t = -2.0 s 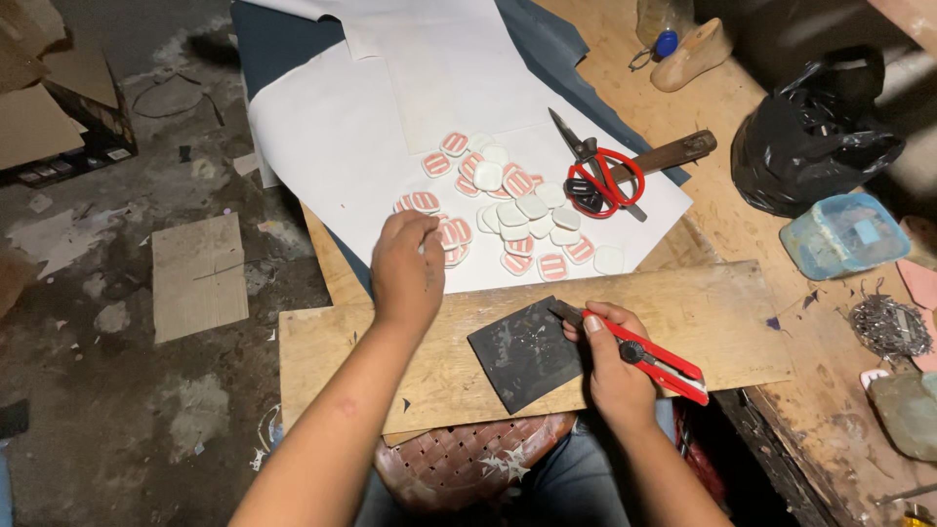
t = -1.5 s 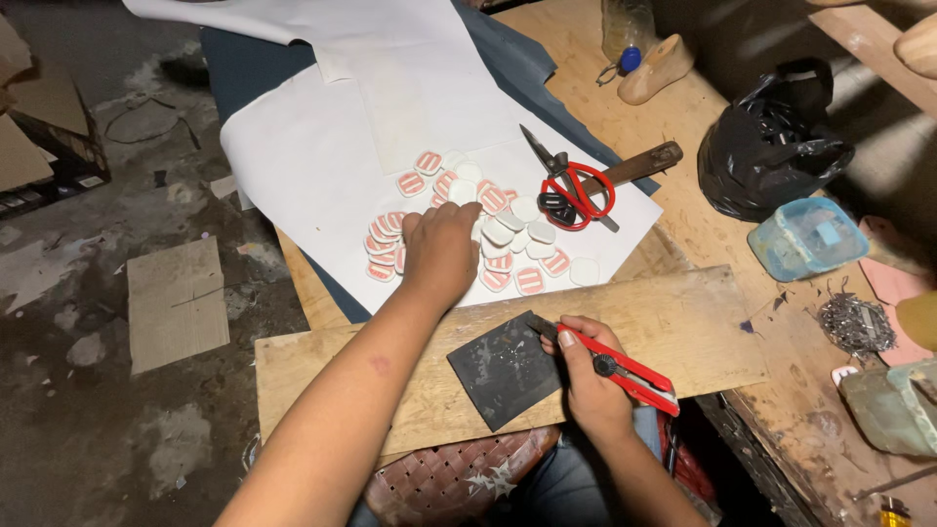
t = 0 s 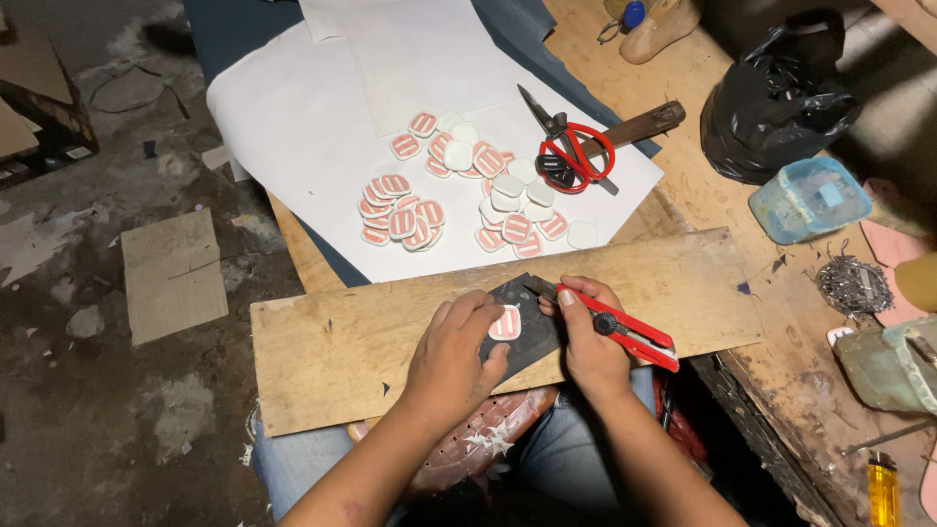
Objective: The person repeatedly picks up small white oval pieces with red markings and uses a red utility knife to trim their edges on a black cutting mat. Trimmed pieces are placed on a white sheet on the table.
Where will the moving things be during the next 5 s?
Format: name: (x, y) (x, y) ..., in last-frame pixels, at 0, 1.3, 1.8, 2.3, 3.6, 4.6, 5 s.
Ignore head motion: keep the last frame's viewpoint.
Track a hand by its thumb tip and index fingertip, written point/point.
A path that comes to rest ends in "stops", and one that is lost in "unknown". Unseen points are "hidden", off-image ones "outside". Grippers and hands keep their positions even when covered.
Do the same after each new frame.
red utility knife: (612, 324) (582, 358) (584, 370) (599, 386) (580, 350) (623, 329) (608, 326)
white oval piece with red markings: (504, 322) (509, 315) (519, 317) (494, 316) (506, 312) (510, 313) (483, 285)
left hand: (501, 347)/(498, 312) (509, 337)/(501, 316) (510, 334)/(516, 309) (494, 325)/(494, 290) (505, 337)/(499, 312) (500, 325)/(500, 315) (411, 211)/(411, 199)
right hand: (568, 298)/(565, 283) (532, 334)/(536, 319) (535, 341)/(537, 324) (550, 353)/(554, 327) (534, 326)/(538, 306) (573, 298)/(570, 284) (566, 300)/(562, 288)

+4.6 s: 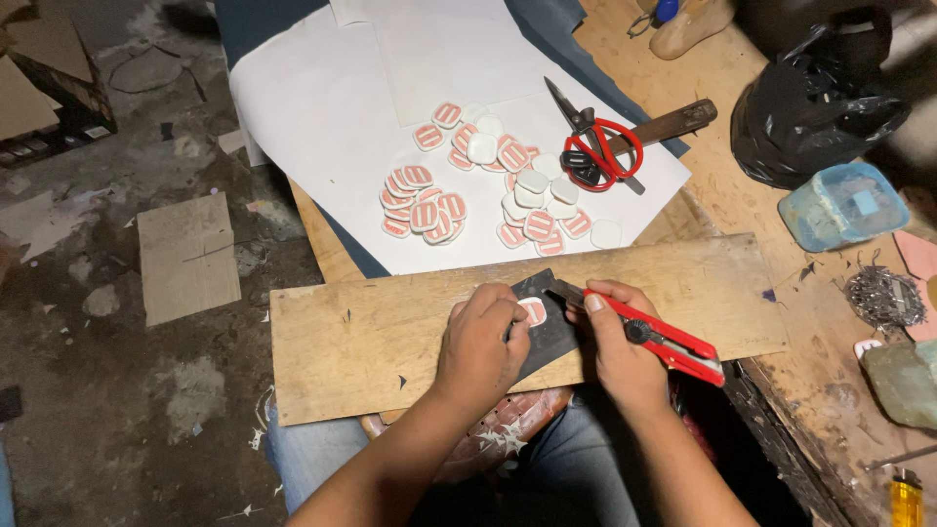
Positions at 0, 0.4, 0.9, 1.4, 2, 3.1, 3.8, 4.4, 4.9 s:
red utility knife: (644, 332) (627, 328) (627, 335) (636, 334) (595, 350) (602, 337) (625, 325) (633, 322) (614, 352)
white oval piece with red markings: (530, 312) (504, 282) (472, 245) (441, 209) stops
white oval piece with red markings: hidden hidden (529, 178) (517, 304) (522, 309) (523, 306) (520, 306) (535, 319) (534, 315)
left hand: (519, 323)/(519, 313) (433, 203)/(433, 192) (513, 207)/(514, 182) (522, 340)/(517, 318) (518, 334)/(516, 313) (523, 330)/(518, 314) (508, 332)/(511, 297) (535, 344)/(526, 316) (531, 341)/(526, 318)
right hand: (594, 298)/(591, 284) (585, 300)/(580, 287) (587, 303)/(579, 289) (598, 301)/(591, 288) (550, 322)/(557, 303) (552, 322)/(552, 310) (581, 295)/(576, 280) (593, 290)/(579, 274) (567, 329)/(567, 309)

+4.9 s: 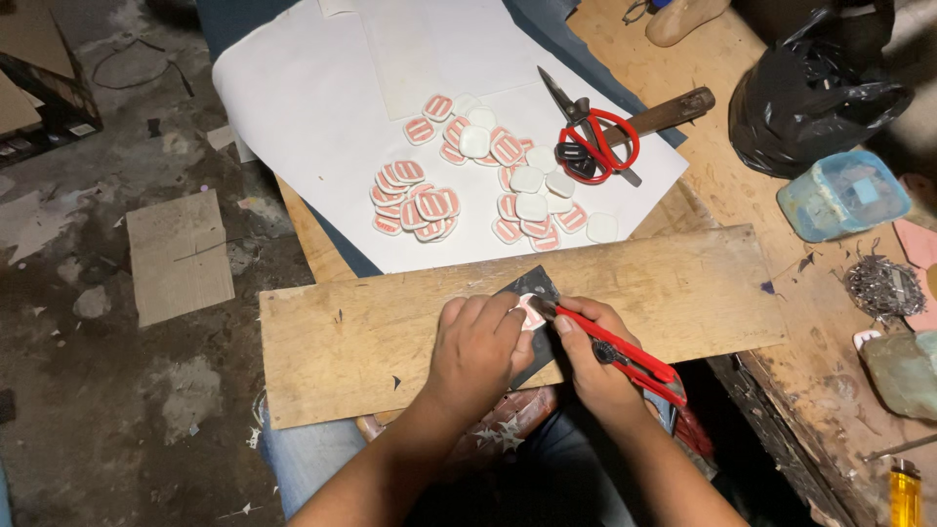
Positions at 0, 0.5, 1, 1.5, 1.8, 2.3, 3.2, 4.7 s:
red utility knife: (612, 347) (594, 356) (609, 346) (648, 337) (639, 328) (636, 337) (640, 332) (600, 352)
white oval piece with red markings: (530, 312) (526, 309) (535, 311) (529, 299) hidden hidden (434, 192) (434, 192)
left hand: (528, 338)/(522, 315) (529, 334)/(525, 315) (530, 332)/(529, 317) (517, 312)/(522, 300) (421, 198)/(430, 189) (461, 154)/(473, 133) (530, 335)/(525, 308) (531, 329)/(525, 312)
right hand: (564, 324)/(564, 304) (547, 323)/(549, 306) (557, 327)/(556, 312) (598, 304)/(594, 288) (595, 299)/(589, 286) (589, 309)/(583, 294) (595, 303)/(589, 288) (553, 320)/(553, 307)

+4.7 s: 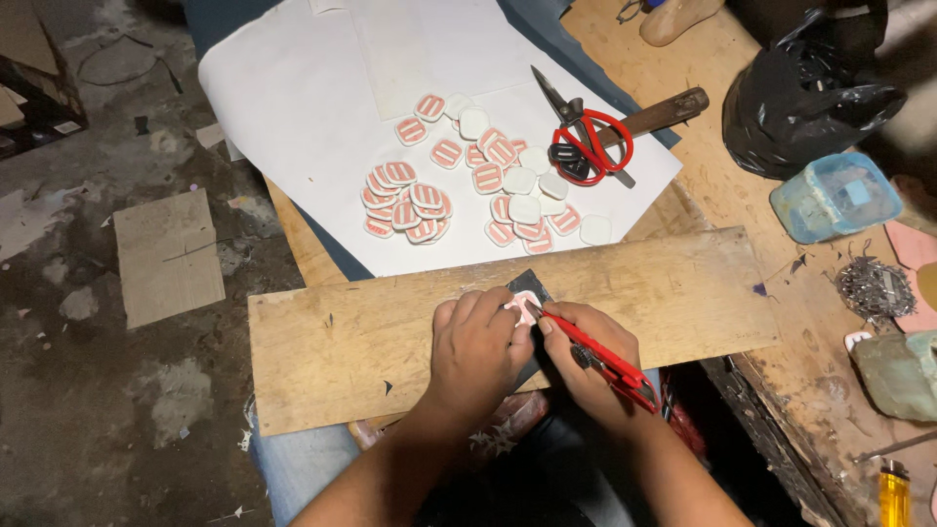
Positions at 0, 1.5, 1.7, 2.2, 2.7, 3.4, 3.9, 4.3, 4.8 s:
red utility knife: (593, 356) (606, 374) (612, 374) (600, 373) (599, 377) (642, 329) (641, 336) (639, 328) (613, 344)
white oval piece with red markings: (524, 306) (532, 307) (534, 310) (540, 306) (538, 309) hidden hidden (397, 174) (397, 174)
white oval piece with red markings: (447, 154) (447, 154) (447, 154) (447, 154) (447, 154) (447, 154) (483, 236) (514, 305) (517, 305)
left hand: (524, 332)/(518, 315) (522, 327)/(520, 299) (521, 308)/(510, 278) (517, 298)/(509, 280) (521, 309)/(511, 300) (395, 163)/(402, 155) (444, 145)/(450, 132) (502, 312)/(502, 291) (514, 331)/(510, 307)
right hand: (546, 323)/(547, 310) (552, 340)/(558, 315) (554, 338)/(560, 315) (550, 349)/(553, 325) (551, 350)/(552, 329) (595, 300)/(594, 282) (592, 308)/(589, 289) (592, 302)/(590, 283) (563, 318)/(566, 297)

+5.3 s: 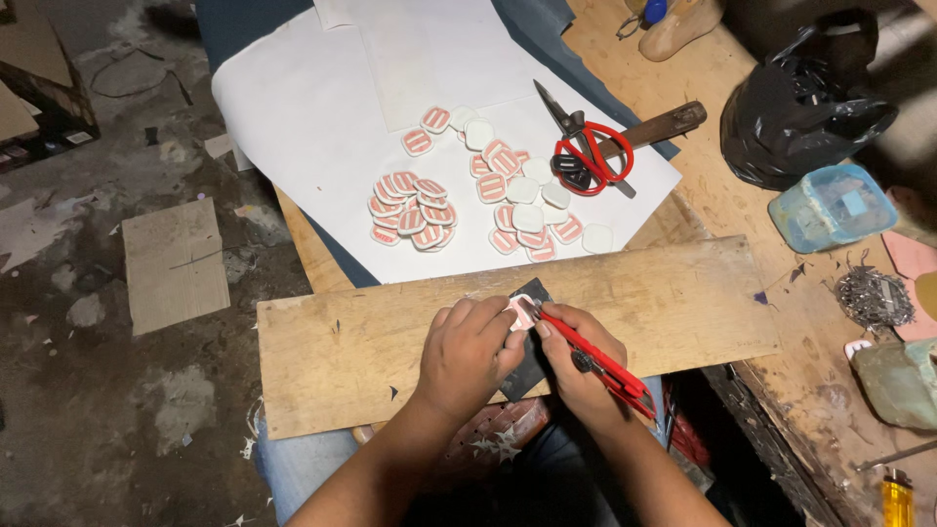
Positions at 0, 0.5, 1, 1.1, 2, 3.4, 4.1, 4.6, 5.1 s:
red utility knife: (591, 357) (600, 344) (584, 368) (575, 370) (585, 388) (637, 345) (627, 353) (632, 341) (628, 356)
white oval piece with red markings: (521, 312) (521, 311) (521, 310) (521, 311) (528, 313) (516, 286) (431, 196) stops
white oval piece with red markings: (417, 142) (417, 142) (417, 142) (417, 142) (417, 142) (417, 142) (416, 142) (530, 319) (528, 317)
left hand: (521, 337)/(514, 318) (521, 337)/(514, 319) (515, 336)/(512, 314) (516, 335)/(510, 316) (518, 320)/(511, 302) (496, 289)/(501, 277) (412, 152)/(408, 122) (526, 318)/(517, 306) (524, 342)/(521, 325)
right hand: (543, 327)/(546, 307) (547, 325)/(547, 312) (535, 337)/(542, 314) (528, 337)/(535, 315) (540, 351)/(546, 330) (591, 313)/(588, 298) (584, 322)/(581, 304) (588, 311)/(581, 294) (581, 322)/(583, 302)

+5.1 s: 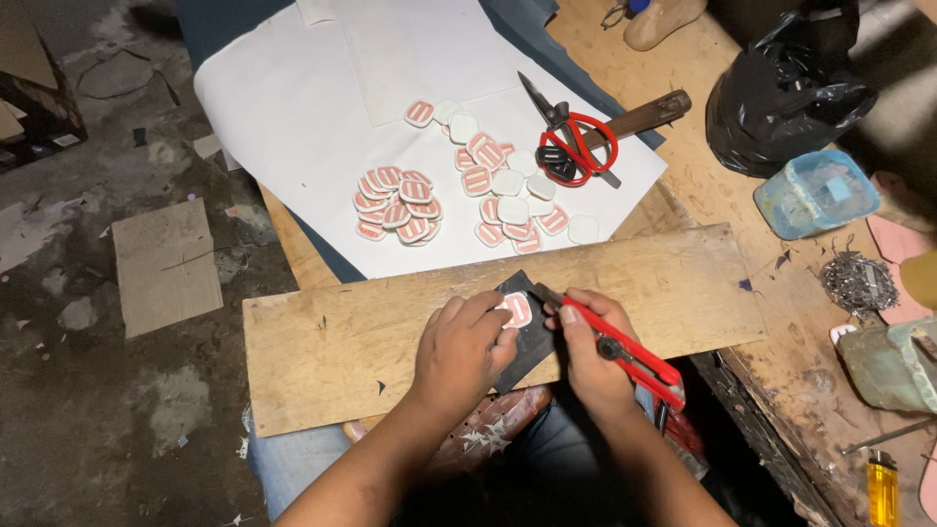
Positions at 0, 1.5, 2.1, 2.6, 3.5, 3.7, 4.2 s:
red utility knife: (616, 346) (582, 360) (558, 372) (574, 377) (628, 338) (626, 343) (625, 354)
white oval piece with red markings: (514, 309) (515, 308) (515, 305) (520, 306) (412, 183) hidden hidden
left hand: (512, 334)/(508, 317) (514, 332)/(505, 310) (510, 332)/(506, 314) (510, 310)/(499, 286) (400, 189)/(397, 172) (388, 161)/(389, 165) (414, 116)/(418, 102)
right hand: (569, 313)/(571, 293) (537, 331)/(544, 309) (520, 341)/(526, 323) (532, 345)/(540, 322) (583, 310)/(581, 294) (581, 315)/(579, 299) (576, 326)/(577, 307)

